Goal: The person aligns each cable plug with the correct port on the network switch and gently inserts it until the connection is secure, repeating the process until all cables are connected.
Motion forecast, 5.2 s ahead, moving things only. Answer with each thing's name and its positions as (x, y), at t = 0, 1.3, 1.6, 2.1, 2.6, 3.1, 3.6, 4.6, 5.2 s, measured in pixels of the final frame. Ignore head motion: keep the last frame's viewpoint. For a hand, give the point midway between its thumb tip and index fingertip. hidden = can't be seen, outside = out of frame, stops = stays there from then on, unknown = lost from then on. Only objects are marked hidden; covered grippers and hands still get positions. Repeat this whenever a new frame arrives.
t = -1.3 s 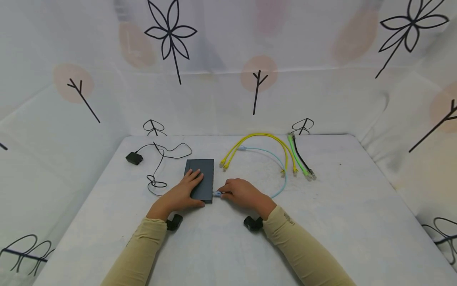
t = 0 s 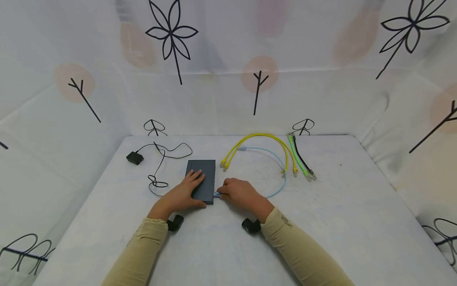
right hand: (225, 197) (224, 196) (224, 196) (224, 196) (229, 195) (237, 190) (249, 180) (270, 166) (281, 162)

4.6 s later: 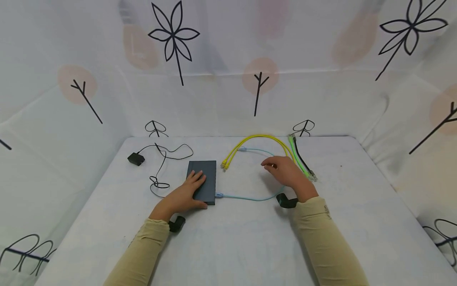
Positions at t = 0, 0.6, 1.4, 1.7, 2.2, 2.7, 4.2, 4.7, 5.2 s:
yellow network cable: (261, 137) (261, 137) (261, 137) (261, 137) (261, 137) (262, 136) (266, 137) (268, 138) (271, 142)
right hand: (271, 167) (281, 163) (291, 164) (292, 167) (294, 168) (294, 170) (296, 162) (287, 160) (276, 158)

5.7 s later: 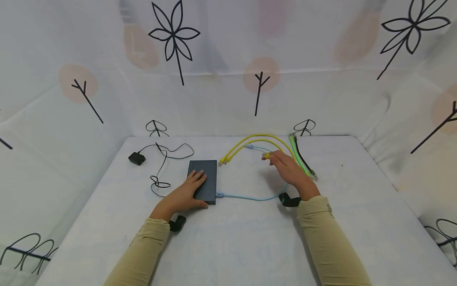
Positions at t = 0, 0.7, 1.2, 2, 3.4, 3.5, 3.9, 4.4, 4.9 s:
yellow network cable: (272, 142) (274, 144) (276, 147) (277, 150) (279, 157) (279, 157) stops
right hand: (273, 158) (262, 171) (258, 176) (250, 183) (243, 186) (242, 186) (240, 187) (236, 189) (234, 189)

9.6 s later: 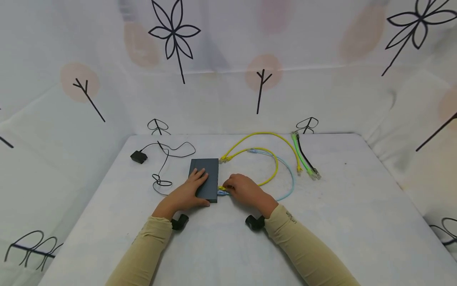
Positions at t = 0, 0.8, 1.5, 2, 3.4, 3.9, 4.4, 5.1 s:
right hand: (231, 190) (236, 190) (241, 188) (246, 184) (270, 170) (278, 167) (285, 165) (295, 162)

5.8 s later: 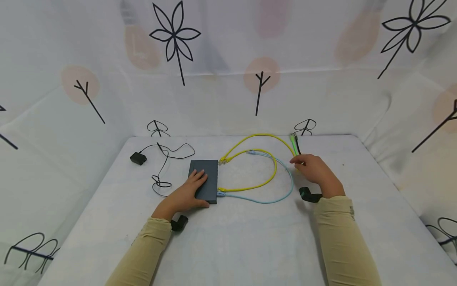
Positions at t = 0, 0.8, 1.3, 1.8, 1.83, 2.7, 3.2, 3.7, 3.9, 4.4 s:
yellow network cable: (264, 134) (264, 134) (264, 135) (263, 135) (263, 136) (267, 138) (274, 140) (276, 143) (277, 145) (278, 148)
right hand: (300, 164) (302, 167) (302, 170) (301, 172) (300, 172) (295, 166) (292, 164) (278, 164) (274, 165) (265, 169)

